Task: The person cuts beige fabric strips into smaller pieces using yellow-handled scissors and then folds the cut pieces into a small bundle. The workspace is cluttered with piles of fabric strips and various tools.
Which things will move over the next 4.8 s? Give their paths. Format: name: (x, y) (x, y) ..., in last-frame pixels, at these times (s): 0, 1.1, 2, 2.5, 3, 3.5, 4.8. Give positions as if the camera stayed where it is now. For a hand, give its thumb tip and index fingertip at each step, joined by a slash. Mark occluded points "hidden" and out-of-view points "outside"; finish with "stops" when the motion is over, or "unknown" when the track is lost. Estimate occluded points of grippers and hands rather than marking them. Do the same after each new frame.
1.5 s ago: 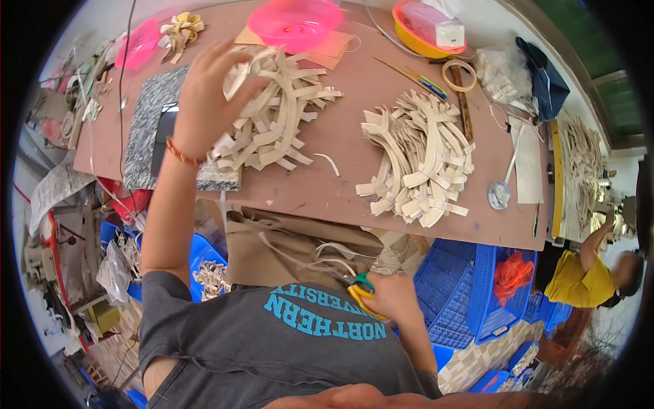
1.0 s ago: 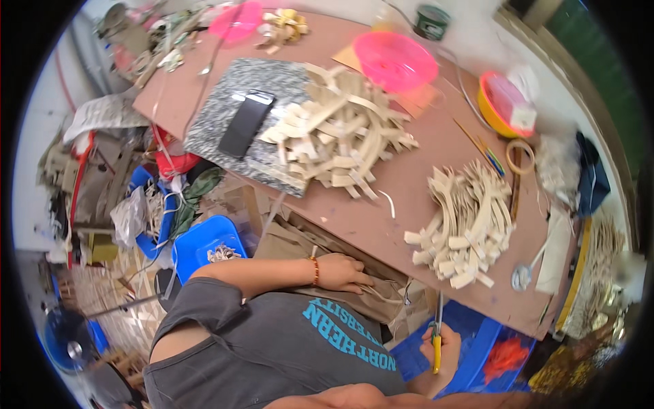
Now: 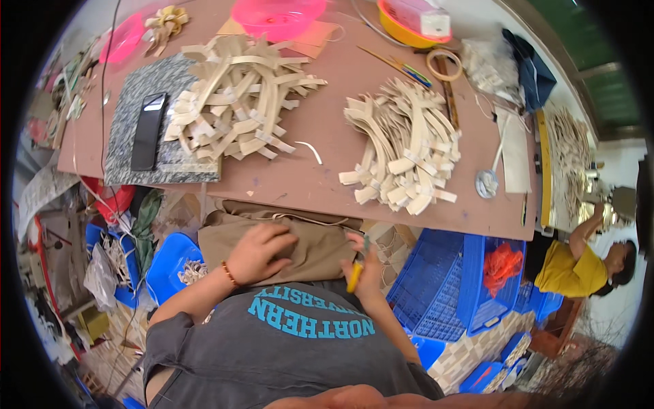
yellow and green handled scissors: (360, 262) (461, 279) (367, 225) (390, 221) (388, 216) (389, 233) (338, 249)
beige branched fabric strap: (417, 131) (417, 131) (311, 176) (322, 199) (321, 201) (331, 200) (306, 167)
left hand: (285, 256)/(293, 237) (312, 198)/(318, 190) (323, 193)/(324, 183) (301, 196)/(316, 180) (298, 183)/(321, 165) (337, 232)/(347, 218) (318, 193)/(317, 177)
right hand: (345, 257)/(355, 248) (449, 266)/(453, 268) (334, 240)/(352, 226) (349, 237)/(366, 221) (355, 238)/(354, 223) (342, 234)/(356, 230) (336, 270)/(326, 265)

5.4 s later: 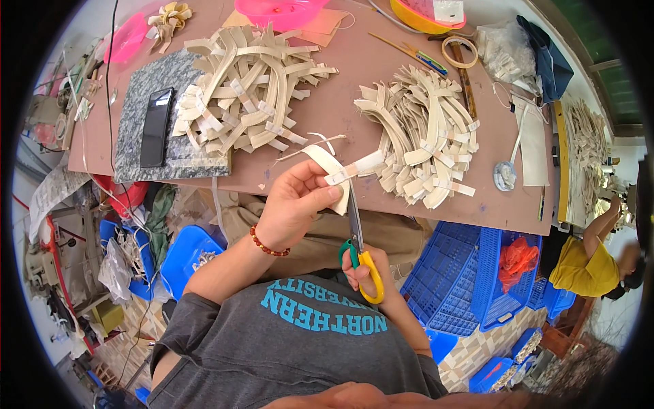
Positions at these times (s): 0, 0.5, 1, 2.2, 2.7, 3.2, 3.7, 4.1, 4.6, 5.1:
beige branched fabric strap: (327, 162) (317, 164) (320, 165) (318, 170) (310, 174) (317, 176) (321, 177) (321, 176) (333, 181) (332, 184)
left hand: (332, 184)/(338, 172) (325, 180)/(335, 173) (325, 177)/(335, 171) (331, 200)/(341, 189) (329, 203)/(339, 191) (335, 209)/(343, 194) (340, 214)/(347, 198) (335, 215)/(344, 200) (347, 217)/(357, 200) (339, 218)/(352, 201)
right hand: (356, 269)/(348, 270) (357, 276)/(340, 267) (347, 269)/(343, 270) (337, 278)/(366, 262) (339, 286)/(368, 264) (348, 286)/(354, 279) (355, 281)/(351, 283) (351, 283)/(358, 279) (365, 282)/(348, 270) (354, 278)/(352, 277)

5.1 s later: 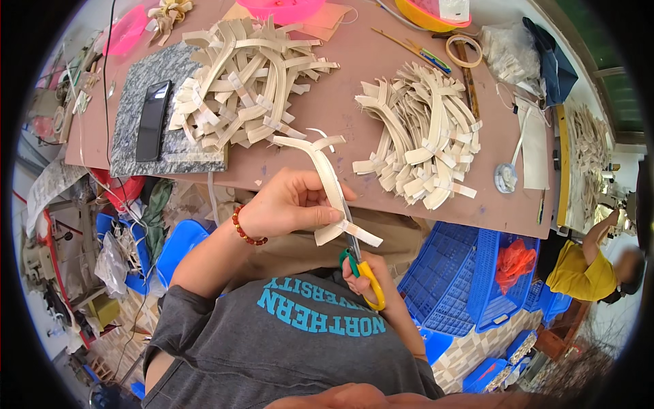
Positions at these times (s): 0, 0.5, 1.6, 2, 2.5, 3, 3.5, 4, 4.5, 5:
beige branched fabric strap: (330, 182) (333, 177) (342, 193) (344, 197) (340, 199) (341, 208) (339, 212) (336, 215) (332, 219) (338, 218)
left hand: (337, 217)/(350, 200) (336, 199)/(347, 178) (334, 197)/(344, 182) (338, 198)/(347, 183) (332, 184)/(337, 173) (336, 193)/(339, 183) (336, 197)/(343, 183) (323, 195)/(322, 191) (319, 203)/(316, 202) (324, 199)/(321, 199)
right hand: (351, 279)/(348, 277) (344, 272)/(346, 270) (344, 265)/(338, 258) (352, 270)/(339, 264) (340, 264)/(342, 269) (342, 268)/(344, 269) (346, 270)/(345, 273) (332, 276)/(349, 266) (342, 278)/(342, 273) (340, 278)/(355, 265)

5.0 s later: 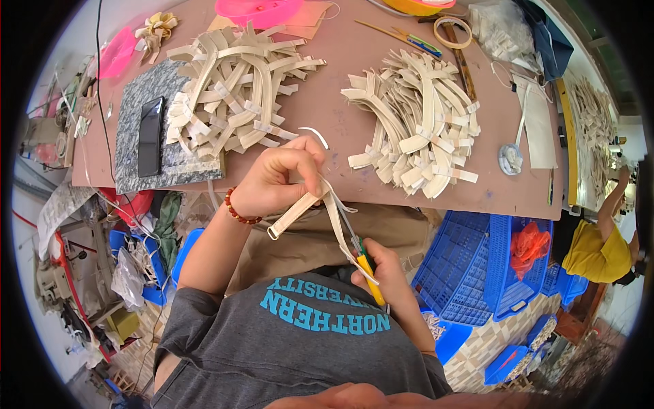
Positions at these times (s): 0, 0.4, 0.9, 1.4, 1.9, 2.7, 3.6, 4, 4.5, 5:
yellow and green handled scissors: (359, 251) (360, 252) (357, 251) (360, 251) (362, 252) (361, 251) (362, 249) (363, 252) (358, 247) (376, 227)
beige branched fabric strap: (333, 215) (333, 216) (329, 221) (324, 224) (327, 224) (324, 224) (331, 220) (326, 226) (326, 228) (266, 167)
left hand: (318, 197)/(313, 197) (318, 198)/(311, 197) (319, 204)/(315, 206) (314, 203)/(314, 212) (321, 206)/(316, 211) (315, 205)/(319, 207) (337, 205)/(330, 170) (333, 213)/(329, 179) (333, 216)/(336, 183) (252, 126)/(276, 101)
right hand: (344, 275)/(359, 261) (346, 275)/(357, 264) (340, 279)/(357, 263) (347, 282)/(362, 260) (348, 281)/(363, 263) (347, 279)/(371, 263) (360, 270)/(354, 270) (349, 270)/(356, 267) (354, 263)/(353, 264) (364, 244)/(362, 245)

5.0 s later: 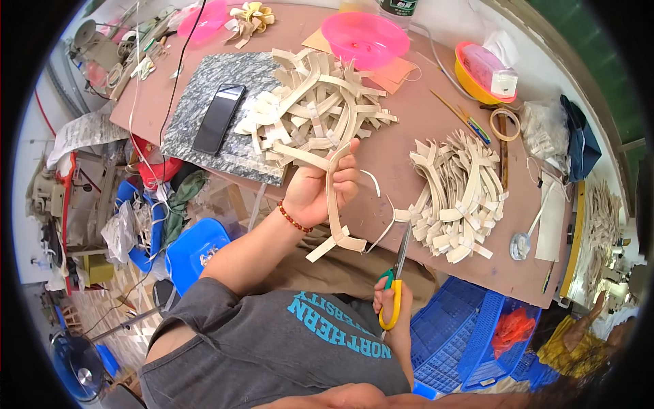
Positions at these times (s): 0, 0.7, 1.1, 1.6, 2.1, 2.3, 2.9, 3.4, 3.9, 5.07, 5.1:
yellow and green handled scissors: (396, 274) (391, 278) (390, 264) (398, 263) (431, 255) (414, 252) (385, 272) stops
beige branched fabric strap: (331, 194) (327, 192) (357, 220) (361, 220) (391, 222) (377, 213) (367, 197) stops
left hand: (333, 155)/(358, 142) (327, 150)/(341, 139) (358, 182)/(372, 171) (362, 186)/(373, 178) (383, 233)/(395, 235) (376, 229)/(380, 228) (362, 219)/(368, 218) (364, 222)/(369, 223) stops
right hand: (383, 286)/(379, 286) (362, 287)/(377, 283) (361, 256)/(381, 248) (367, 260)/(383, 257) (394, 256)/(404, 256) (389, 258)/(389, 257) (362, 293)/(402, 273) (363, 296)/(400, 275) stops

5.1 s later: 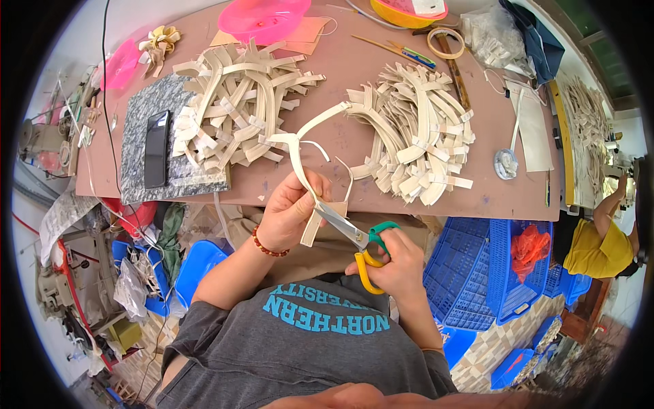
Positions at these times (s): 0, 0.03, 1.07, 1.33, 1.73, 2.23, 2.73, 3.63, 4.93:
yellow and green handled scissors: (363, 240) (363, 240) (412, 232) (419, 232) (404, 243) (384, 237) (361, 240) (370, 247) (365, 250)
beige branched fabric strap: (299, 172) (299, 172) (259, 159) (221, 87) (206, 96) stops
beige branched fabric strap: (423, 117) (423, 117) (423, 117) (423, 117) (422, 116) (350, 124) (307, 159) (321, 159) (319, 176)
left hand: (313, 194)/(316, 192) (313, 195)/(316, 192) (255, 153)/(261, 142) (213, 80)/(212, 71) (418, 150)/(406, 140) (360, 158)/(370, 147) (345, 185)/(342, 167) (348, 194)/(348, 177) (333, 203)/(348, 182)
right hand: (346, 268)/(378, 240) (346, 268)/(378, 241) (379, 248)/(395, 235) (393, 249)/(404, 235) (380, 258)/(390, 246) (390, 263)/(359, 248) (365, 270)/(342, 252) (368, 274)/(357, 272) (361, 277)/(355, 274)

